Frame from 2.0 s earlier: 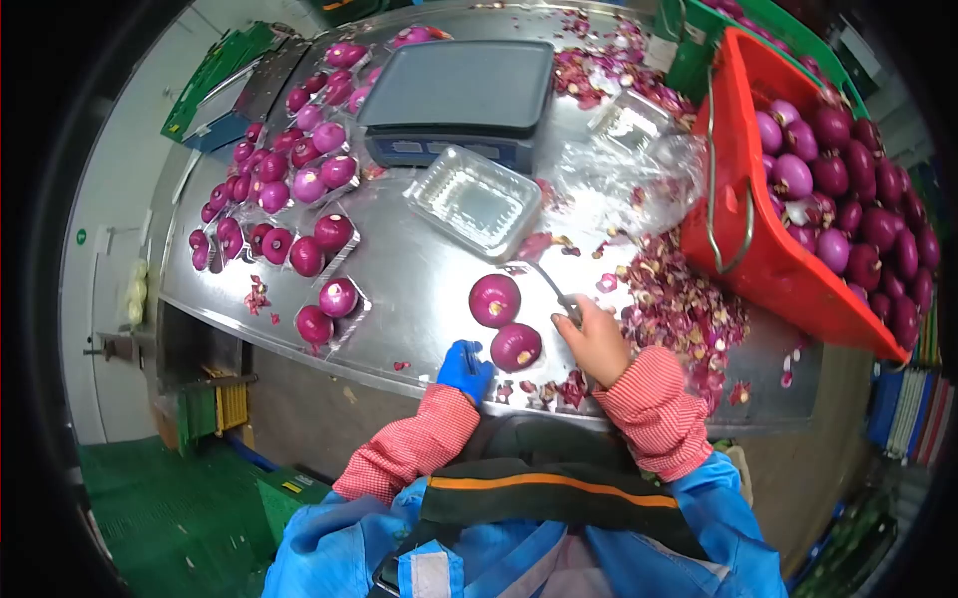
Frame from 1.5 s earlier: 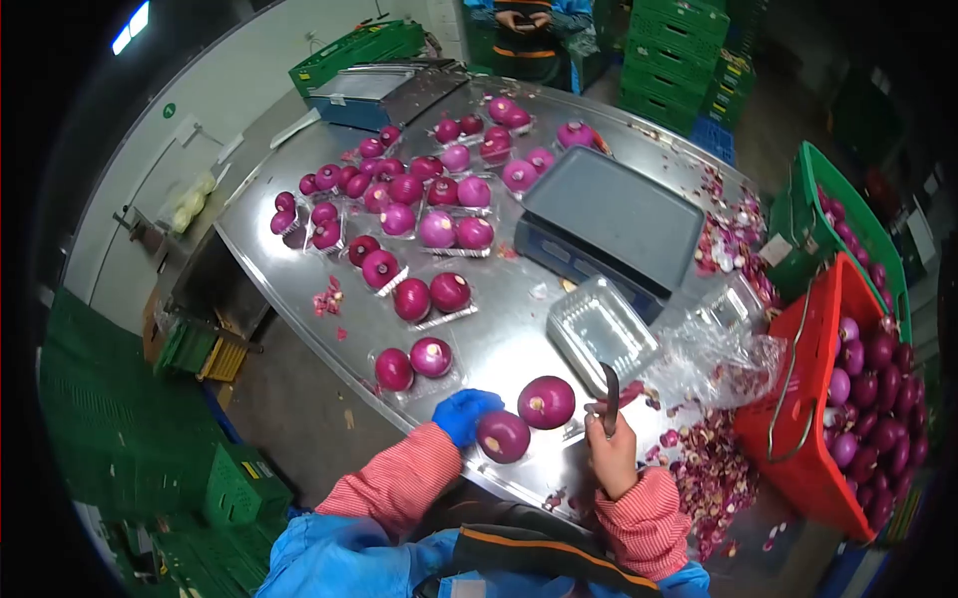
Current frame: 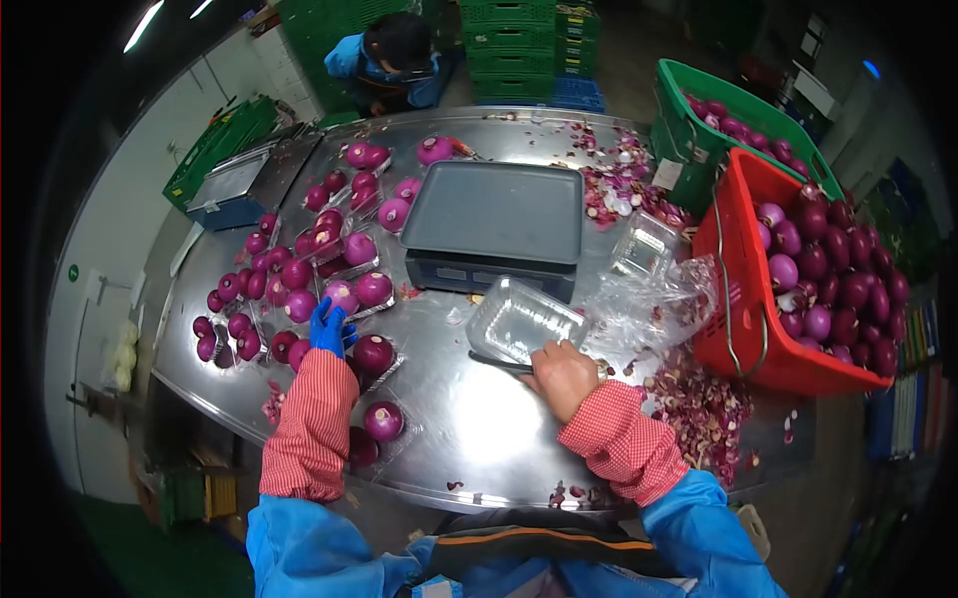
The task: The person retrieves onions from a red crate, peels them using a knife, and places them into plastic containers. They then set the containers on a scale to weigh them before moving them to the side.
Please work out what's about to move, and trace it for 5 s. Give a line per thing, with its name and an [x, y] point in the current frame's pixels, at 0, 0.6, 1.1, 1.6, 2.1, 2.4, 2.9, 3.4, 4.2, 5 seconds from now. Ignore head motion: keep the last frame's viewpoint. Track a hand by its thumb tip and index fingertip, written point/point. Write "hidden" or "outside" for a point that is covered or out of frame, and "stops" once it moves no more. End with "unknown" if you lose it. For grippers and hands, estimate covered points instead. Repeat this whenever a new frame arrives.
curved knife: [506, 365] [599, 472] [695, 463] [715, 459] [807, 434] [783, 436] [778, 449] [780, 460] [784, 430] [767, 452]
red onion: hidden [859, 260] [854, 257] [852, 258] [854, 381] [799, 435] [776, 446] [761, 447] [762, 436] [725, 456]
clear plastic tray: [525, 324] [642, 419] [679, 445] stops
left hand: [336, 306]/[326, 299] [585, 247]/[586, 221] [843, 278]/[844, 225] [847, 277]/[852, 229] [842, 397]/[840, 340] [776, 472]/[790, 397] [760, 479]/[765, 409] [738, 473]/[763, 411] [756, 459]/[751, 399] [721, 424]/[725, 439]
right hand: [541, 373]/[542, 369] [629, 470]/[635, 461] [703, 470]/[716, 454] [725, 472]/[732, 458] [800, 441]/[799, 438] [795, 446]/[804, 433] [772, 458]/[788, 430] [761, 486]/[759, 484] [780, 448]/[767, 440] [757, 446]/[764, 439]

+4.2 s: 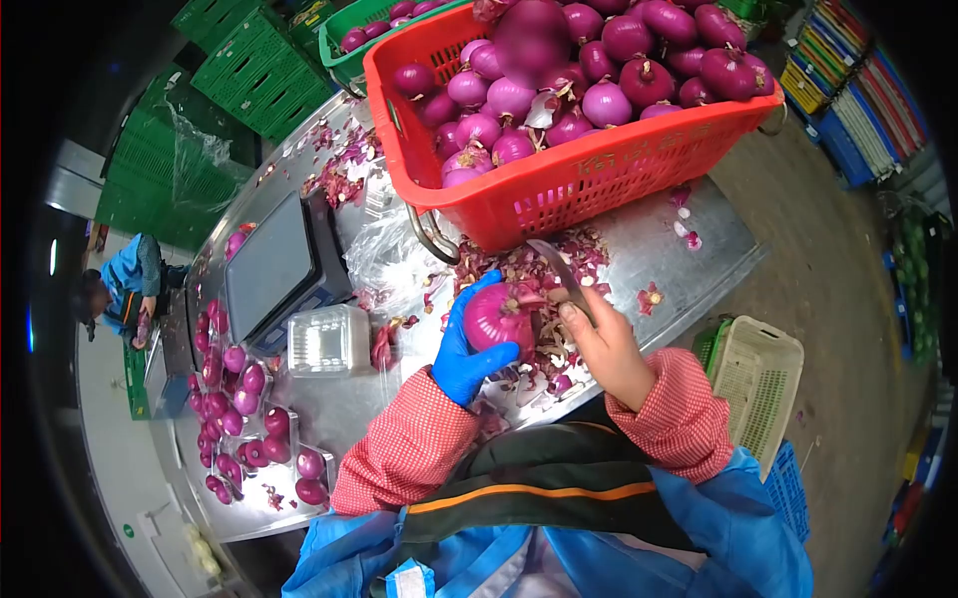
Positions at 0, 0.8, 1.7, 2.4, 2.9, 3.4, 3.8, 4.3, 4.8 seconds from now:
curved knife: [566, 280] [562, 320] [580, 310] [565, 323] [524, 311] [510, 322] [538, 316] [592, 298] [630, 259]
red onion: [500, 320] [513, 351] [500, 333] [510, 345] [495, 354] [417, 398] [398, 384] stops
red onion: hidden hidden hidden hidden hidden hidden hidden outside [542, 54]
left hand: [516, 350]/[489, 275] [480, 322]/[523, 325] [503, 341]/[498, 302] [504, 363]/[504, 310] [513, 381]/[489, 316] [417, 419]/[401, 372] [426, 134]/[426, 92] [550, 37]/outside [510, 8]/[553, 26]
right hand: [562, 311]/[554, 305] [536, 323]/[542, 309] [574, 324]/[580, 302] [582, 322]/[577, 311] [515, 352]/[516, 340] [502, 354]/[509, 359] [530, 340]/[532, 346] [581, 313]/[585, 320] [620, 272]/[612, 276]

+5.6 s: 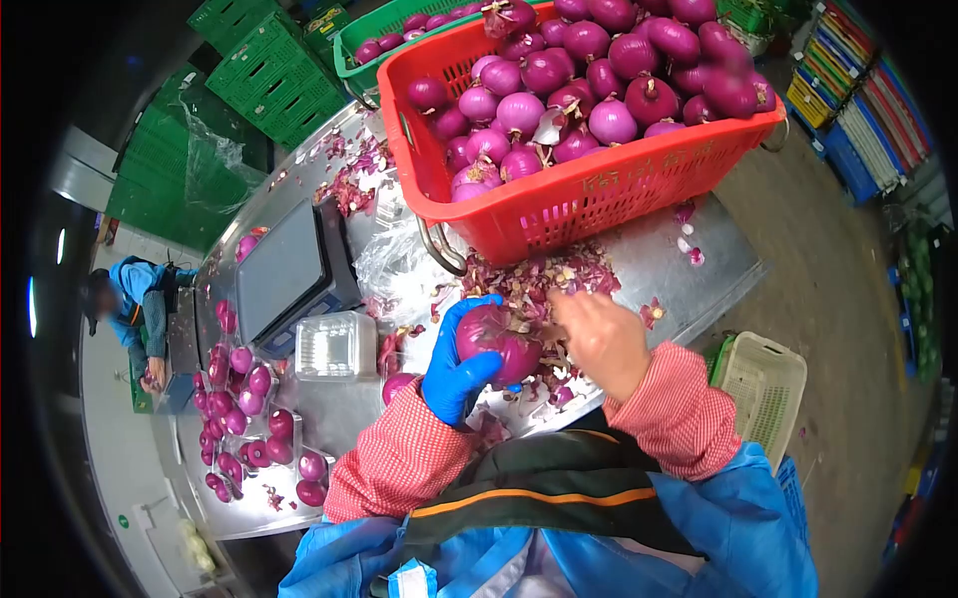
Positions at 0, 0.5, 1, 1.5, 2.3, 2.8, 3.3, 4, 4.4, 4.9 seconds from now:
curved knife: [551, 321] [501, 350] [573, 290] [550, 328] [508, 355] [533, 340] [438, 391] [450, 377] [340, 389] [322, 387]
red onion: [398, 390] [398, 390] [398, 390] [398, 390] [398, 390] [398, 390] [406, 398] [418, 430] [267, 412] [214, 354]
red onion: [498, 344] [507, 336] [505, 340] [511, 349] [506, 358] [508, 379] [437, 399] [439, 402] [263, 373] [210, 331]
clear plastic tray: [424, 397] [424, 397] [424, 397] [424, 397] [424, 397] [424, 397] [424, 397] [429, 421] [268, 394] [216, 344]
left hand: [492, 358]/[484, 300] [525, 361]/[503, 299] [521, 378]/[498, 297] [487, 336]/[511, 321] [523, 391]/[500, 320] [523, 413]/[495, 343] [408, 402]/[386, 378] [391, 403]/[399, 398] [253, 405]/[257, 398] [211, 363]/[212, 359]
right hand: [577, 323]/[563, 294] [535, 335]/[534, 315] [544, 332]/[546, 329] [529, 364]/[533, 306] [555, 347]/[536, 321] [525, 366]/[507, 350] [430, 412]/[447, 382] [460, 403]/[456, 381] [343, 401]/[335, 379] [334, 386]/[332, 377]

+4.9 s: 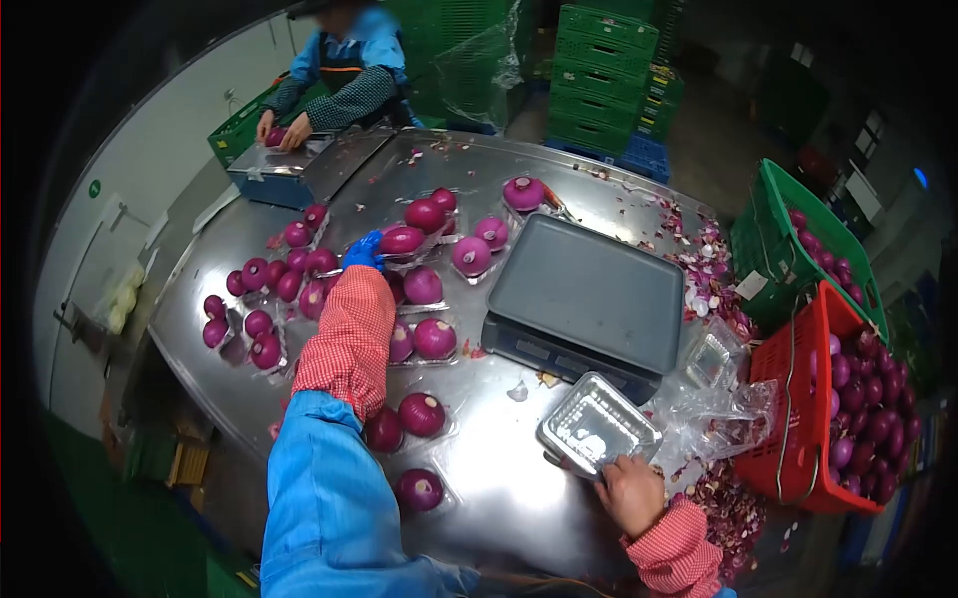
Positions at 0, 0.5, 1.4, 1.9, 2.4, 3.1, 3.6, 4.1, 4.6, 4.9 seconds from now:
curved knife: [576, 469] [579, 473] [715, 563] [741, 567] [831, 544] [803, 553] [769, 570] [761, 561] [742, 558] [759, 555]
red onion: hidden hidden [867, 409] [861, 403] [837, 525] [787, 555] [762, 565] [705, 557] [620, 522] [620, 522]
clear plastic tray: [599, 428] [601, 427] [625, 540] stops
left hand: [376, 236]/[377, 233] [361, 245]/[354, 248] [849, 426]/[873, 402] [857, 414]/[875, 394] [838, 547]/[850, 501] [780, 587]/[800, 525] [761, 588]/[772, 544] [700, 582]/[723, 534] [788, 526]/[803, 498] [824, 427]/[840, 389]
right hand: [600, 485]/[610, 477] [606, 486]/[613, 481] [718, 572]/[733, 562] [742, 573]/[748, 570] [828, 555]/[839, 545] [801, 560]/[784, 548] [778, 572]/[788, 560] [756, 573]/[758, 556] [741, 566]/[737, 555] [760, 561]/[756, 553]

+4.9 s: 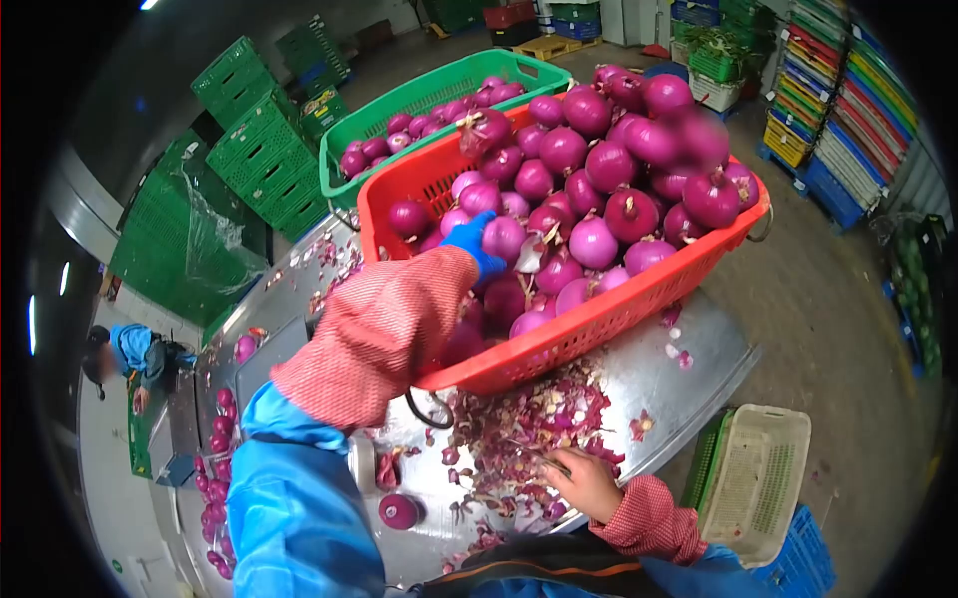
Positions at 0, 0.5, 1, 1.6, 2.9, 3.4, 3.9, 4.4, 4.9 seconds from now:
curved knife: [545, 460] [579, 452] [553, 429] [512, 473] [494, 499] [494, 494] [422, 524] [465, 506] [325, 493]
red onion: [398, 511] [398, 511] [398, 511] [398, 511] [398, 511] [398, 511] [400, 513] [413, 524] [303, 517]
light purple onion: [503, 238] [507, 233] [481, 429] [474, 494] [493, 504] [499, 513] [426, 532] [451, 523] [303, 482]
clear plastic tray: [418, 516] [418, 516] [418, 516] [418, 516] [418, 516] [418, 516] [418, 516] [422, 529] [298, 505]
left hand: [505, 267]/[492, 213] [524, 255]/[493, 209] [489, 476]/[474, 366] [495, 532]/[458, 448] [499, 536]/[488, 467] [468, 508]/[498, 491] [388, 509]/[373, 491] [395, 506]/[400, 495] [290, 513]/[297, 507]
right hand: [545, 470]/[546, 458] [573, 460]/[575, 450] [572, 445]/[570, 425] [545, 480]/[531, 456] [545, 487]/[524, 469] [499, 537]/[490, 486] [432, 540]/[438, 511] [472, 532]/[472, 526] [330, 513]/[330, 502]

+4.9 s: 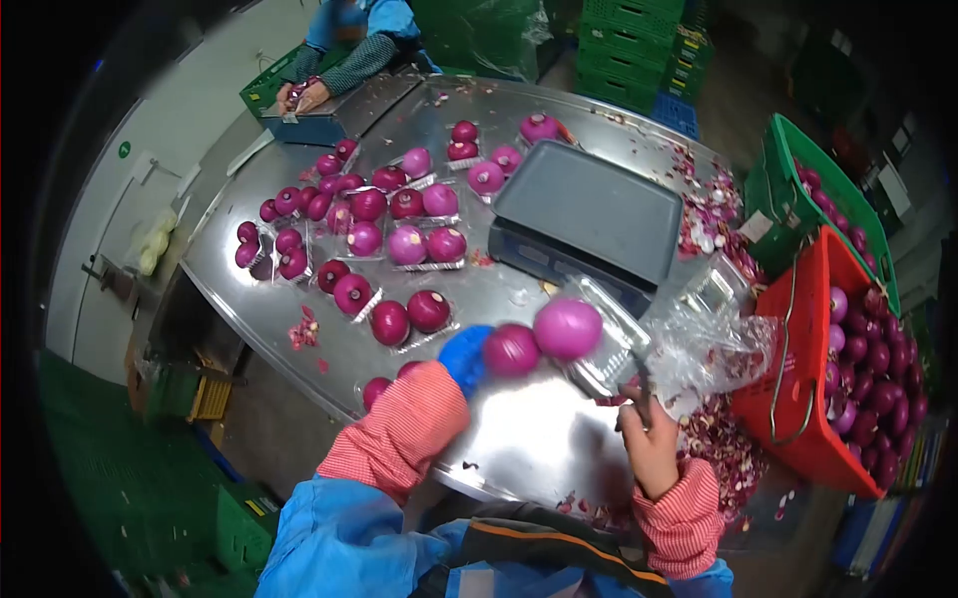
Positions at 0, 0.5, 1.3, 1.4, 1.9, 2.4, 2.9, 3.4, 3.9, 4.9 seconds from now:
curved knife: [642, 389] [555, 360] [564, 362] [577, 378] [647, 499] [728, 502] [787, 498] [814, 489] [796, 501] [794, 512]
red onion: [510, 350] [394, 213] [417, 206] [417, 206] hidden hidden hidden hidden hidden hidden
light purple onion: [567, 327] [407, 183] [420, 179] stops
clear plastic tray: [539, 342] [401, 201] [419, 195] [419, 195] hidden hidden hidden hidden hidden hidden
clear plastic tray: [603, 344] [591, 330] [591, 329] [598, 333] [635, 465] [627, 474] [619, 483] [619, 483] hidden hidden
red onion: hidden hidden [874, 304] [874, 304] [874, 304] [878, 303] [887, 366] [819, 489] [790, 496] [782, 504]
left hand: [488, 326]/[498, 327] [369, 208]/[377, 215] [405, 236]/[393, 223] [434, 226]/[424, 210] [848, 333]/[867, 308] [882, 320]/[885, 286] [890, 365]/[889, 343] [825, 505]/[827, 459] [797, 510]/[803, 462] [776, 531]/[795, 470]
right hand: [624, 410]/[623, 395] [591, 375]/[590, 372] [596, 376]/[596, 375] [609, 383]/[610, 384] [655, 508]/[676, 496] [714, 517]/[725, 504] [783, 500]/[784, 493] [814, 508]/[825, 498] [791, 512]/[805, 500] [794, 513]/[773, 507]

